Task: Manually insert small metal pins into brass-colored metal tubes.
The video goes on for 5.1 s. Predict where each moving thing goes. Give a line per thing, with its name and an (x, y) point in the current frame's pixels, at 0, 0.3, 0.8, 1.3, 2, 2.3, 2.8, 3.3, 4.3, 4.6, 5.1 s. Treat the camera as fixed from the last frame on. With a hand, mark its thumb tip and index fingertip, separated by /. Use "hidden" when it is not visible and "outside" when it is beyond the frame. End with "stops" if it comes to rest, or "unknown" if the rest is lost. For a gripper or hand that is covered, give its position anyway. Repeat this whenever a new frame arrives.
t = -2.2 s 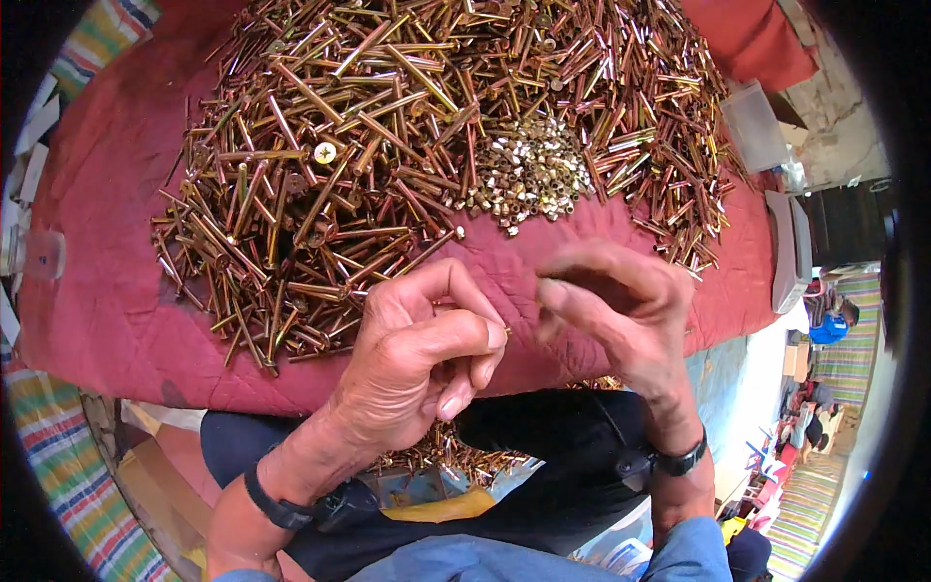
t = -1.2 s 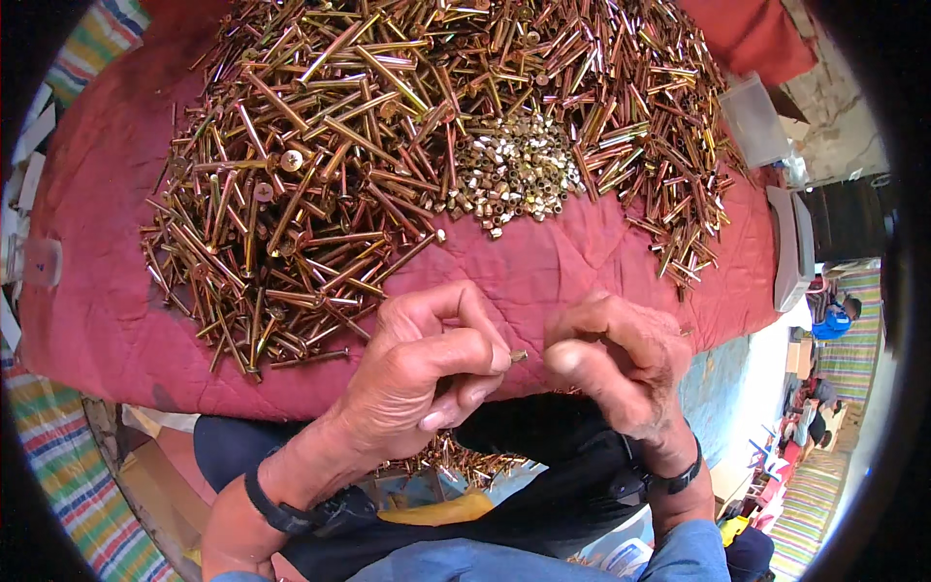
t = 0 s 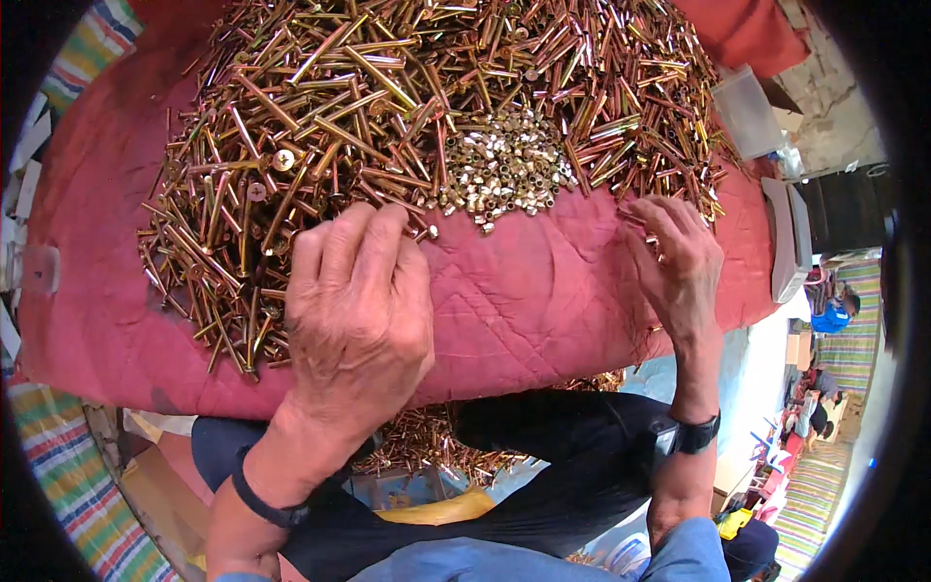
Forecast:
long brass screw: hidden hidden (491, 306) (488, 324) (502, 330) (495, 331) (467, 351) (447, 341) (462, 359) (470, 366) (470, 361)
brass sleeve tube: hidden hidden (589, 298) (580, 299) (572, 286) (552, 297) (473, 350) (451, 338) (469, 358) (475, 365) (477, 359)
left hand: (408, 277)/(406, 251) (405, 262)/(401, 246) (498, 310)/(503, 296) (496, 330)/(501, 318) (495, 328)/(504, 325) (485, 320)/(496, 321) (476, 323)/(510, 328) (465, 319)/(475, 322) (489, 342)/(475, 348) (504, 355)/(489, 360) (497, 347)/(480, 349)
right hand: (635, 229)/(639, 207) (623, 215)/(619, 197) (570, 315)/(569, 282) (562, 321)/(553, 279) (604, 277)/(611, 236) (581, 291)/(587, 252) (521, 248)/(518, 229) (502, 247)/(509, 235) (531, 361)/(511, 332) (514, 367)/(516, 349) (526, 363)/(524, 330)

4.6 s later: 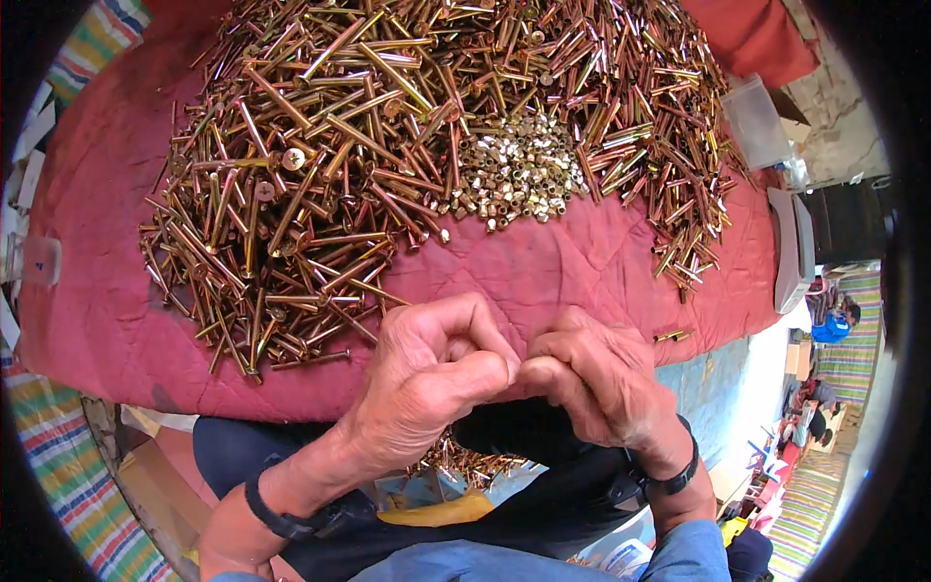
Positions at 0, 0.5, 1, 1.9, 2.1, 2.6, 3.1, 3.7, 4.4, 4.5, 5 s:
long brass screw: hidden hidden hidden hidden hidden (463, 253) (496, 280) (515, 329) (517, 326) (517, 333) (477, 372)
brass sleeve tube: hidden hidden hidden hidden (622, 239) (571, 287) (549, 320) (587, 328) (593, 325) (585, 333) (486, 369)
left hand: (515, 363)/(500, 368) (508, 355)/(491, 357) (506, 358)/(496, 363) (400, 319)/(407, 303) (415, 288)/(429, 274) (478, 231)/(500, 184) (475, 245)/(477, 208) (500, 327)/(470, 320) (492, 325)/(461, 321) (500, 338)/(469, 326) (499, 328)/(520, 354)
right hand: (524, 375)/(527, 357) (536, 371)/(536, 339) (525, 385)/(527, 360) (654, 254)/(645, 227) (621, 255)/(615, 225) (596, 274)/(589, 219) (533, 336)/(531, 305) (574, 322)/(578, 309) (574, 339)/(590, 292) (564, 347)/(581, 302) (579, 240)/(582, 220)

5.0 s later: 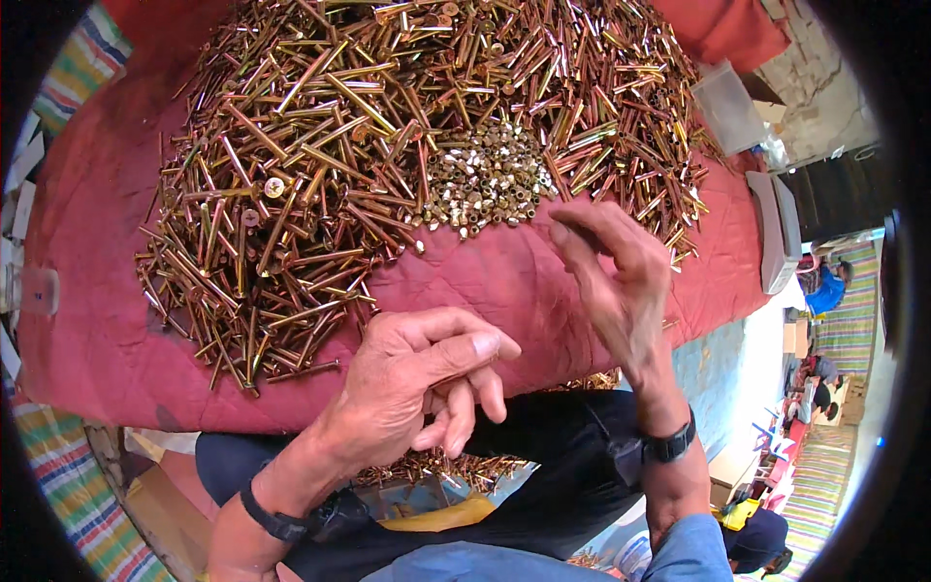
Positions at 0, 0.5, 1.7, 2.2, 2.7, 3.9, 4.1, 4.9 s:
brass sleeve tube: hidden hidden hidden hidden hidden (616, 289) (584, 291) (565, 280)
long brass screw: hidden hidden hidden hidden hidden hidden (434, 318) (473, 288)
left hand: (480, 330)/(504, 353) (477, 336)/(478, 349) (484, 361)/(478, 365) (486, 359)/(475, 357) (484, 362)/(476, 356) (371, 369)/(390, 350) (393, 332)/(422, 310) (491, 322)/(507, 316)
right hand: (556, 241)/(557, 221) (543, 237)/(540, 217) (513, 386)/(501, 362) (527, 368)/(532, 351) (509, 377)/(507, 343) (614, 308)/(620, 289) (585, 293)/(582, 286) (589, 276)/(578, 240)

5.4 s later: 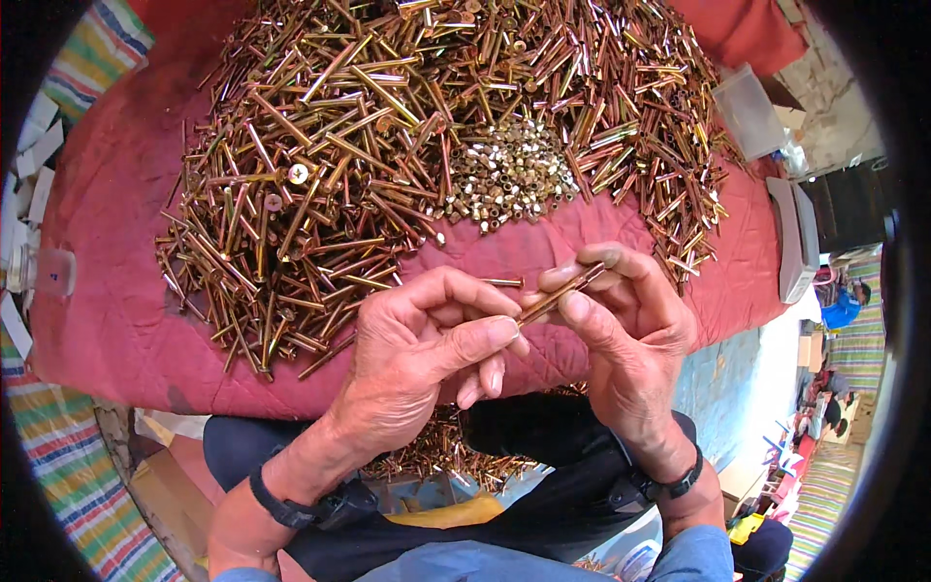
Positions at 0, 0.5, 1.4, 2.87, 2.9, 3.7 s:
long brass screw: (492, 338) (472, 354) (450, 346) (466, 368) stops
brass sleeve tube: (561, 294) (480, 349) (455, 341) (475, 366) stops
left hand: (502, 318)/(507, 304) (498, 314)/(510, 328) (468, 314)/(471, 321) (506, 354)/(485, 351) stops
right hand: (577, 305)/(585, 248) (567, 254)/(569, 232) (537, 271)/(538, 249) (519, 364)/(530, 358) (522, 364)/(535, 362) (534, 364)/(539, 333)

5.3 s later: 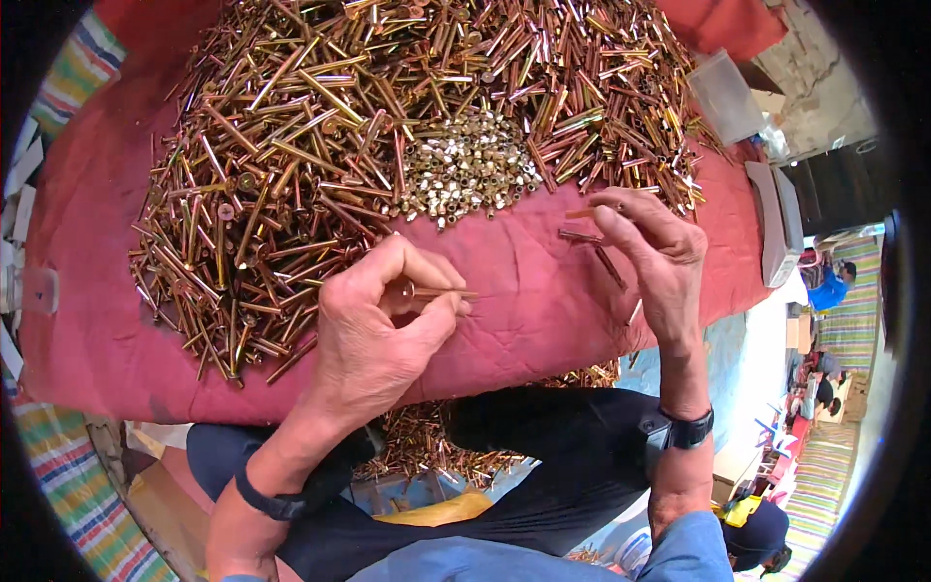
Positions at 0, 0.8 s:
long brass screw: (441, 292) (441, 314)
brass sleeve tube: (594, 211) (496, 292)
right hand: (604, 219)/(600, 201) (517, 293)/(499, 277)

